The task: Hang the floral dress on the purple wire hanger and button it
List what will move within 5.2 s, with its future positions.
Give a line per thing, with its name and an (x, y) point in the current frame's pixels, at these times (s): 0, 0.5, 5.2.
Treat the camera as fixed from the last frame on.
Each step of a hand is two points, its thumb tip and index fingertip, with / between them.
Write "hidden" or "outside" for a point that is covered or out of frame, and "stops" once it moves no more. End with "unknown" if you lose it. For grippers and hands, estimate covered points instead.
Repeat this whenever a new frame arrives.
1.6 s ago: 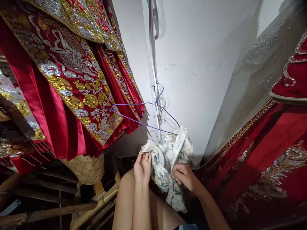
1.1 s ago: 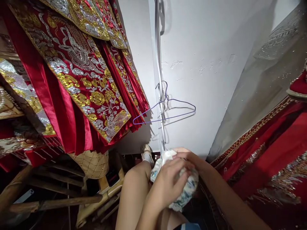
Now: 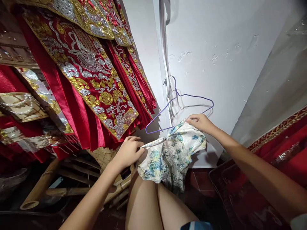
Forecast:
floral dress: (173, 153) (171, 153) (168, 140)
left hand: (145, 150)/(143, 152) (145, 116)/(148, 113) (170, 162)/(170, 155)
right hand: (185, 120)/(186, 125) (189, 126)/(188, 130) (183, 159)/(184, 162)

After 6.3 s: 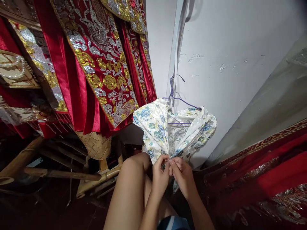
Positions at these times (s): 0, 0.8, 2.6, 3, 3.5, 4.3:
floral dress: (170, 135) (173, 145) (176, 170) (177, 165) (162, 154) (176, 147)
left hand: (171, 161)/(172, 161) (168, 112)/(169, 109) (189, 150)/(196, 143) (168, 169)/(155, 166) (138, 139)/(139, 141) (156, 112)/(156, 115)

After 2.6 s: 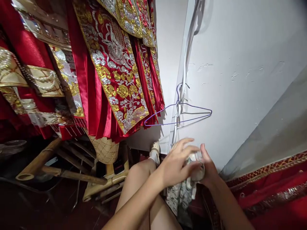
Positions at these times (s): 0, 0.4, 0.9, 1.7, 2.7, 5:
floral dress: (185, 184) (186, 178) (169, 163) (184, 157) (180, 155) (138, 179)
left hand: (199, 163)/(207, 155) (176, 181)/(162, 176) (146, 146)/(146, 147) (164, 120)/(164, 122) (140, 117)/(150, 118) unknown

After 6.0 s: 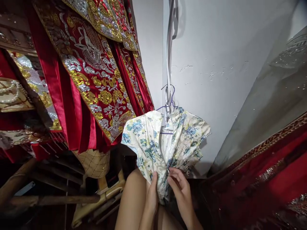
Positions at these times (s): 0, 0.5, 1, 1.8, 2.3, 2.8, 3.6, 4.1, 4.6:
floral dress: (163, 147) (164, 149) (166, 147) (176, 150) (172, 148) (177, 148) (171, 172) (176, 177) (170, 164)
left hand: (155, 170)/(156, 164) (166, 180)/(162, 171) (161, 179)/(156, 169) (169, 153)/(171, 144) (156, 113)/(157, 115) unknown
right hand: (170, 175)/(169, 170) (167, 169)/(170, 178) (166, 171)/(166, 181) (178, 122)/(174, 129) (173, 137)/(173, 143) (176, 163)/(176, 172) (184, 169)/(168, 149) (186, 153)/(170, 134) (181, 127)/(176, 122)

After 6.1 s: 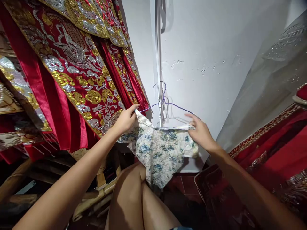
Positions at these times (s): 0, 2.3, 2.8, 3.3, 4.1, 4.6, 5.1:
floral dress: (161, 150) (143, 177) (151, 143) (154, 151) (162, 142) (164, 145) (161, 148)
purple wire hanger: (163, 112) hidden hidden (154, 112) stops
right hand: (188, 131)/(184, 118) (172, 182)/(177, 138) (167, 181)/(166, 160) (170, 162)/(170, 172) (159, 166)/(161, 174) (157, 113)/(157, 117) (161, 124)/(162, 127)

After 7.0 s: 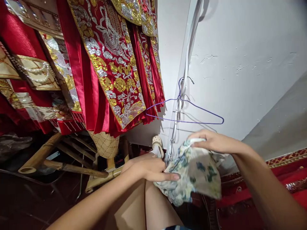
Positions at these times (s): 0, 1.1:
floral dress: (191, 172) (176, 152)
left hand: (180, 179)/(159, 176) (146, 125)/(147, 126)
right hand: (190, 147)/(193, 152) (201, 129)/(202, 133)

